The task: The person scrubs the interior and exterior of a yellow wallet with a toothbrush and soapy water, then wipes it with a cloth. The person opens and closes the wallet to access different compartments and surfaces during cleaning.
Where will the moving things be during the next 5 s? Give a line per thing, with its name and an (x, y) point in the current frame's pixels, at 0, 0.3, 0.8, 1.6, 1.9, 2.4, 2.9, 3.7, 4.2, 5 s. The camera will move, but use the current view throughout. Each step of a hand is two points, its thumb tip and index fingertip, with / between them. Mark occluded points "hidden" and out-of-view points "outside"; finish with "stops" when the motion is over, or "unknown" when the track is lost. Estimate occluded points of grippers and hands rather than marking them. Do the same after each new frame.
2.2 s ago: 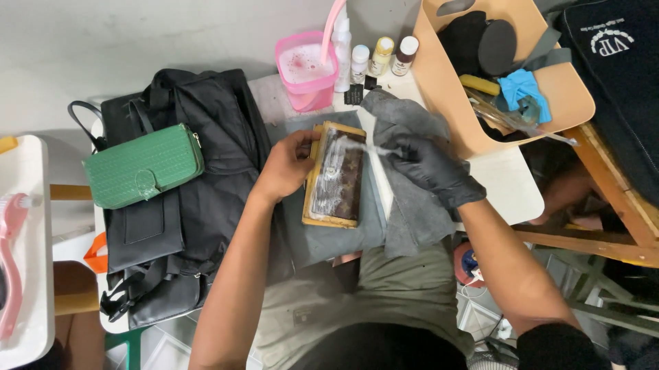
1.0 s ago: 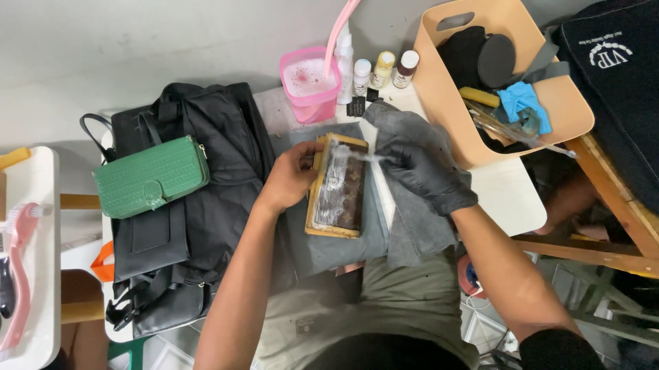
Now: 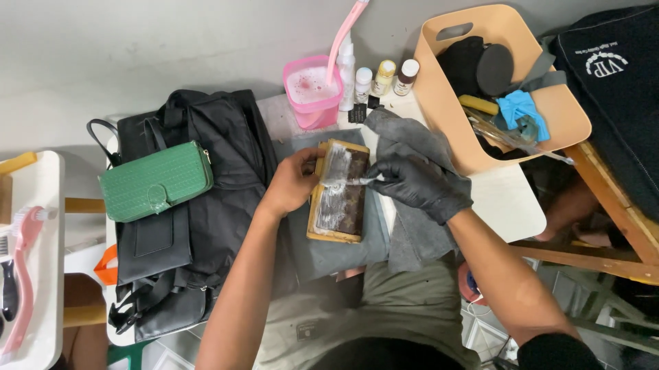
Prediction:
clear toothbrush: (355, 182) (356, 176) (353, 201) (368, 210) (368, 207) (363, 229) (361, 215) (350, 224) (353, 212) (357, 223)
right hand: (367, 181)/(367, 174) (368, 181)/(366, 173) (369, 202)/(367, 192) (390, 215)/(389, 215) (387, 213)/(383, 206) (380, 230)/(375, 224) (375, 218)/(373, 214) (364, 229)/(361, 226) (372, 218)/(374, 219) (374, 231)/(373, 223)

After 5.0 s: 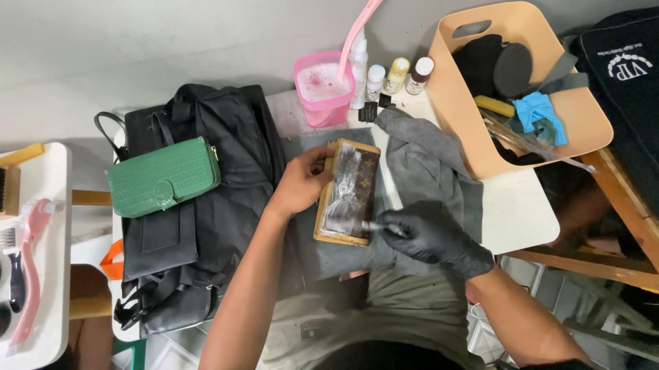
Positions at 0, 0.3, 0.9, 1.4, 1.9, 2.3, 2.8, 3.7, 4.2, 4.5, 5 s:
clear toothbrush: (364, 225) (359, 232) (365, 196) (355, 164) (360, 169) (370, 149) (368, 142) (360, 166) (362, 163) (370, 149) (369, 152)
yellow and brown wallet: (347, 193) (347, 192) (347, 193) (335, 188) stops
left hand: (329, 170)/(332, 149) (330, 170)/(333, 150) (328, 169)/(333, 148) (317, 165)/(322, 147) (322, 151)/(320, 148) (320, 158)/(324, 147) stops
right hand: (381, 234)/(380, 227) (381, 236)/(378, 226) (384, 195)/(381, 194) (371, 163)/(364, 158) (376, 174)/(376, 168) (387, 152)/(383, 145) (385, 146)/(384, 135) (377, 167)/(378, 162) (378, 160)/(379, 156) (379, 149)/(379, 145) (380, 157)/(381, 150)

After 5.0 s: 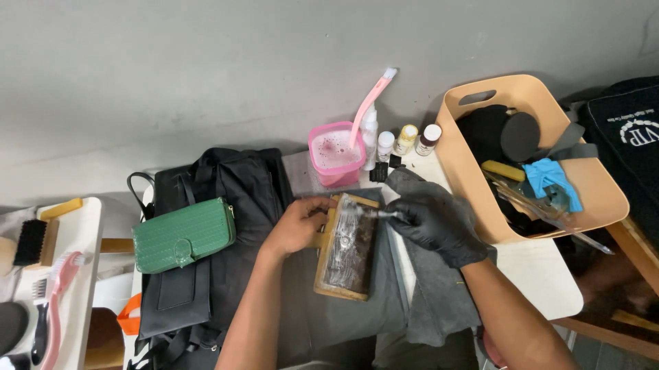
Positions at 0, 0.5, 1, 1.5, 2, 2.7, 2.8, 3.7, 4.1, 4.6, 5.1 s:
clear toothbrush: (377, 214) (380, 209) (382, 216) (385, 224) (385, 227) (388, 218) (382, 236) (380, 212) (377, 219) (377, 209) (375, 211)
right hand: (388, 218)/(388, 212) (399, 216)/(398, 205) (396, 227)/(396, 212) (402, 235)/(397, 220) (406, 240)/(401, 220) (402, 227)/(400, 214) (400, 244)/(397, 230) (388, 217)/(388, 213) (388, 218)/(389, 214) (386, 214)/(385, 208) (386, 217)/(385, 214)

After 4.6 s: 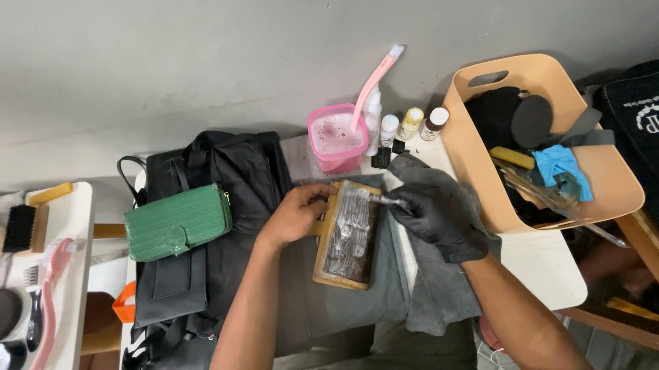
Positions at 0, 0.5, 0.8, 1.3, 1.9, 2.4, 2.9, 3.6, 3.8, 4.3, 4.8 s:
clear toothbrush: (379, 198) (377, 200) (378, 201) (381, 201) (384, 196) (371, 232) (366, 250) (360, 257) (355, 265) (362, 240) (371, 258)
right hand: (389, 203)/(387, 197) (389, 206)/(388, 203) (389, 205)/(389, 203) (394, 209)/(396, 204) (398, 203)/(395, 193) (379, 237)/(373, 224) (378, 247)/(376, 245) (373, 260)/(366, 248) (370, 266)/(362, 257) (379, 244)/(376, 236) (383, 249)/(384, 245)

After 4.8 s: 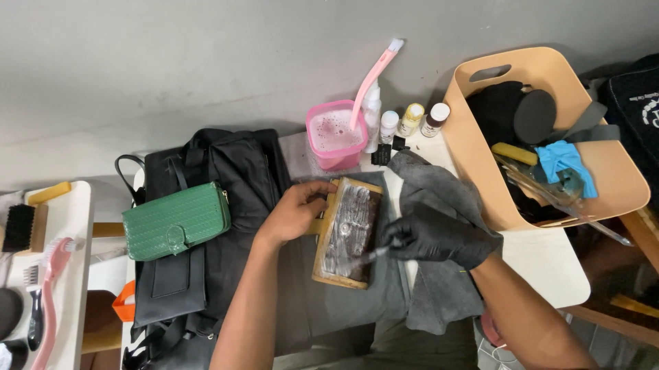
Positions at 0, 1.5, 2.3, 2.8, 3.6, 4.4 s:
clear toothbrush: (371, 256) (380, 269) (380, 241) (391, 209) (396, 215) (397, 211)
right hand: (383, 247)/(383, 244) (397, 263)/(398, 257) (400, 244)/(399, 227) (406, 213)/(407, 206) (403, 222)/(405, 219) (410, 218)/(408, 207)

